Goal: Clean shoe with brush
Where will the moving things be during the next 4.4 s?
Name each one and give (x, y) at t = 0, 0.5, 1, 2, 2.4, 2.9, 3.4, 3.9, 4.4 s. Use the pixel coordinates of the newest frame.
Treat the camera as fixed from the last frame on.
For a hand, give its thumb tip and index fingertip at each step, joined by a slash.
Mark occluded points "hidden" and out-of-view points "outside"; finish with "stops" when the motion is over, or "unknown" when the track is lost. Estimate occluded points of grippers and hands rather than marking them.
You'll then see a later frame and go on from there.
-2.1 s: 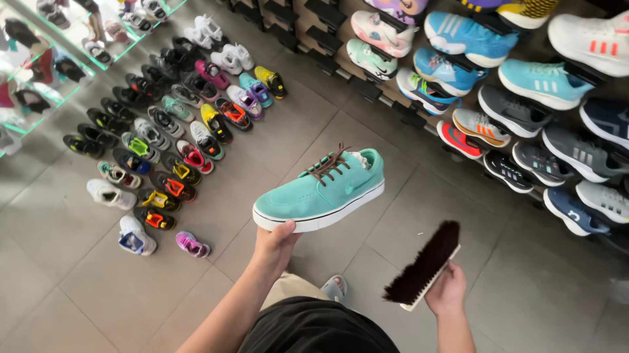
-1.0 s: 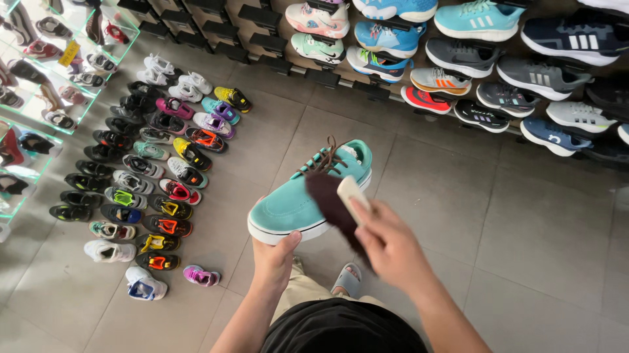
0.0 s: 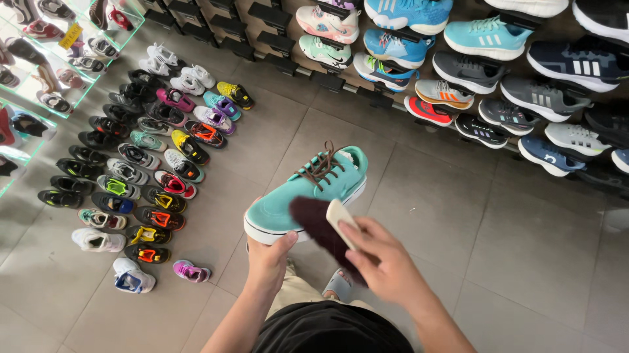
teal sneaker with brown laces: (307, 193) (306, 191) (300, 193) (294, 192) (324, 227) (295, 226) (252, 227) (223, 213) (223, 214)
dark-bristled brush with cream handle: (332, 235) (333, 233) (344, 238) (411, 216) (396, 263) (385, 253) (326, 251) (328, 222) (312, 144)
left hand: (296, 240)/(268, 204) (296, 231)/(279, 202) (290, 227)/(274, 205) (253, 234)/(259, 210) (249, 247)/(273, 232) (254, 234)/(271, 215) (215, 219)/(269, 203) (212, 201)/(245, 194) (225, 193)/(260, 200)
right hand: (350, 257)/(340, 231) (347, 255)/(346, 223) (357, 247)/(353, 215) (425, 213)/(431, 193) (391, 241)/(362, 205) (397, 229)/(374, 216) (328, 246)/(320, 221) (343, 219)/(349, 191) (322, 163)/(324, 129)

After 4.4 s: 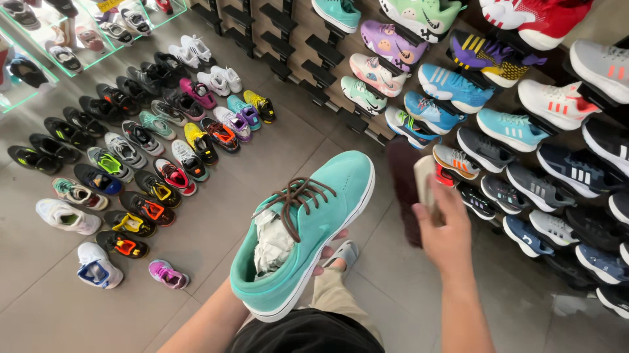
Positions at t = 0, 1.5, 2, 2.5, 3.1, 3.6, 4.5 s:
teal sneaker with brown laces: (303, 233) (300, 233) (313, 256) (315, 263) (328, 256) (333, 250) (319, 180)
dark-bristled brush with cream handle: (413, 191) (335, 295) (388, 261) (423, 221) (343, 271) (335, 291) (336, 266)
left hand: (314, 215)/(340, 229) (264, 271)/(265, 281) (293, 229)/(323, 246) (308, 242)/(328, 235) (332, 246)/(342, 222) (334, 247)/(338, 218) (309, 197)/(293, 172)
right hand: (416, 210)/(431, 182) (392, 322)/(368, 298) (424, 299)/(410, 263) (436, 260)/(430, 223) (392, 305)/(364, 274) (379, 322)/(359, 285) (369, 302)/(344, 293)

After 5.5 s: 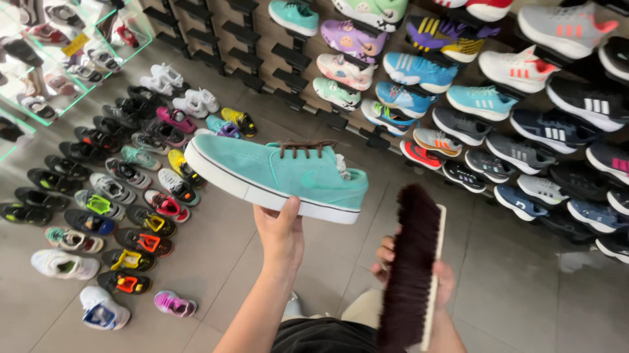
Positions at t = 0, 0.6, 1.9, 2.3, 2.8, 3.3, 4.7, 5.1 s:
teal sneaker with brown laces: (278, 176) (335, 212) (406, 267) (415, 235) (405, 222) (389, 209) (364, 212) (364, 204)
dark-bristled brush with cream handle: (415, 270) (462, 285) (523, 293) (496, 304) (500, 267) (461, 257) (477, 234) (476, 227)
left hand: (298, 204)/(277, 174) (354, 239)/(329, 209) (422, 294)/(394, 260) (436, 266)/(404, 233) (434, 255)/(402, 220) (421, 242)/(385, 208) (402, 247)/(378, 224) (394, 244)/(380, 229)
right hand: (440, 268)/(404, 240) (468, 258)/(441, 244) (541, 288)/(530, 277) (516, 309)/(509, 279) (524, 289)/(523, 258) (487, 274)/(484, 245) (481, 241)/(481, 212) (484, 238)/(482, 209)

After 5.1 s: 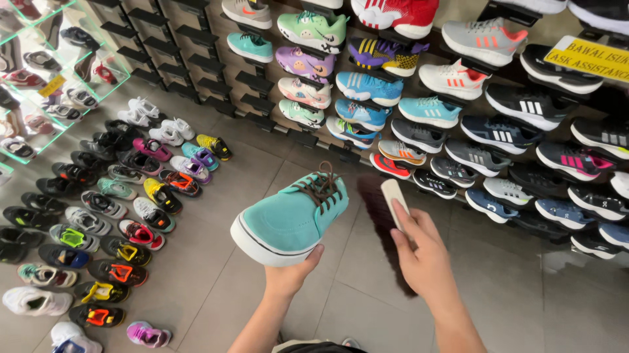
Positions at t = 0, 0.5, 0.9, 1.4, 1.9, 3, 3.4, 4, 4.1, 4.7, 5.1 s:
teal sneaker with brown laces: (291, 217) (287, 206) (285, 201) (295, 206) (313, 225) (347, 235) (349, 236) (350, 241) (355, 245) (365, 243) (362, 227)
dark-bristled brush with cream handle: (387, 230) (359, 235) (362, 232) (364, 235) (379, 230) (408, 263) (400, 314) (405, 261) (421, 220) (419, 231) (461, 284)
left hand: (320, 254)/(309, 240) (312, 245)/(300, 224) (310, 236)/(296, 218) (319, 244)/(306, 222) (320, 237)/(298, 203) (332, 261)/(340, 248) (334, 258)/(342, 249) (326, 262)/(342, 253) (337, 266)/(346, 258) (354, 266)/(355, 234) (355, 250)/(343, 210)
right hand: (395, 240)/(391, 212) (376, 255)/(376, 225) (387, 266)/(371, 239) (388, 268)/(376, 243) (399, 263)/(389, 227) (432, 284)/(418, 269) (457, 312)/(432, 303) (443, 284)/(407, 258) (427, 235)/(406, 207) (442, 266)/(425, 234) (479, 315)/(476, 290)

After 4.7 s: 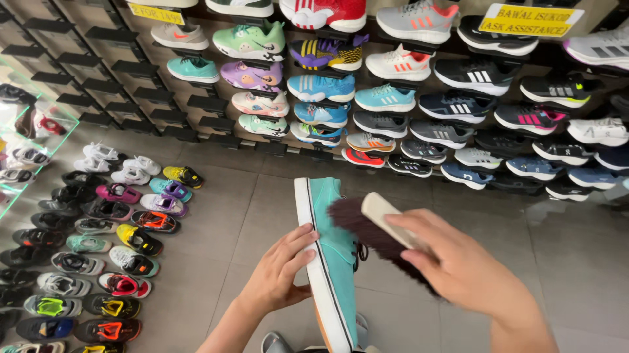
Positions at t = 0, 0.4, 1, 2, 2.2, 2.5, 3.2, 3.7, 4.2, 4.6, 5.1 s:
teal sneaker with brown laces: (329, 260) (320, 246) (323, 241) (329, 250) (320, 245) (326, 234) (328, 214) (349, 213) (355, 222) (348, 220) (346, 222)
dark-bristled brush with cream handle: (381, 235) (432, 280) (382, 261) (357, 282) (403, 267) (348, 303) (433, 239) (455, 231) (438, 236) (453, 253) (434, 257)
left hand: (324, 285)/(315, 255) (319, 271)/(295, 235) (305, 218)/(312, 213) (315, 244)/(314, 226) (314, 239)/(312, 217) (339, 246)/(334, 210) (349, 252)/(326, 220) (369, 242)/(346, 216) (369, 253)/(347, 227) (324, 248)/(335, 228) (313, 246)/(329, 219)
right hand: (410, 267)/(388, 237) (454, 309)/(448, 283) (406, 294)/(404, 260) (388, 341)/(377, 300) (423, 299)/(420, 265) (387, 340)/(376, 303) (438, 246)/(447, 224) (455, 240)/(458, 219) (451, 252)/(448, 232) (473, 253)/(465, 224) (445, 247)/(434, 225)

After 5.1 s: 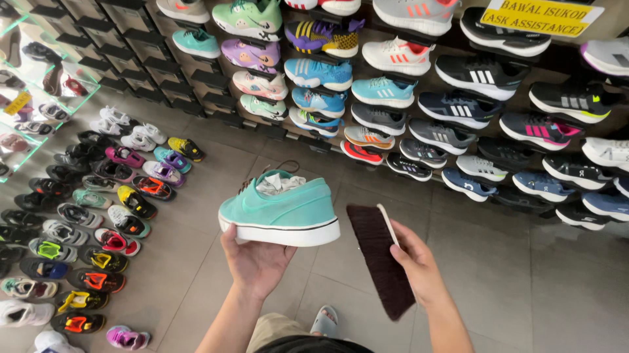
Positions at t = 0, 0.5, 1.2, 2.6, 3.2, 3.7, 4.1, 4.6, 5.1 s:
teal sneaker with brown laces: (280, 209) (287, 254) (275, 245) (215, 223) (210, 211) (192, 217) (180, 223) (145, 227) (137, 220)
dark-bristled brush with cream handle: (381, 260) (361, 245) (366, 228) (245, 302) (207, 286) (204, 283) (175, 295) (192, 228) (210, 266)
left hand: (236, 228)/(266, 204) (268, 227)/(305, 220) (263, 215)/(313, 244) (192, 208)/(245, 209) (192, 206)/(242, 204) (191, 218)/(217, 211) (139, 230)/(173, 237) (135, 219)/(175, 215) (135, 211)/(162, 204)
right hand: (393, 251)/(389, 226) (373, 244)/(376, 221) (372, 250)/(378, 218) (294, 304)/(255, 278) (256, 301)/(226, 272) (256, 293)/(214, 272) (221, 307)/(198, 278) (211, 264)/(210, 223) (224, 288)/(227, 245)

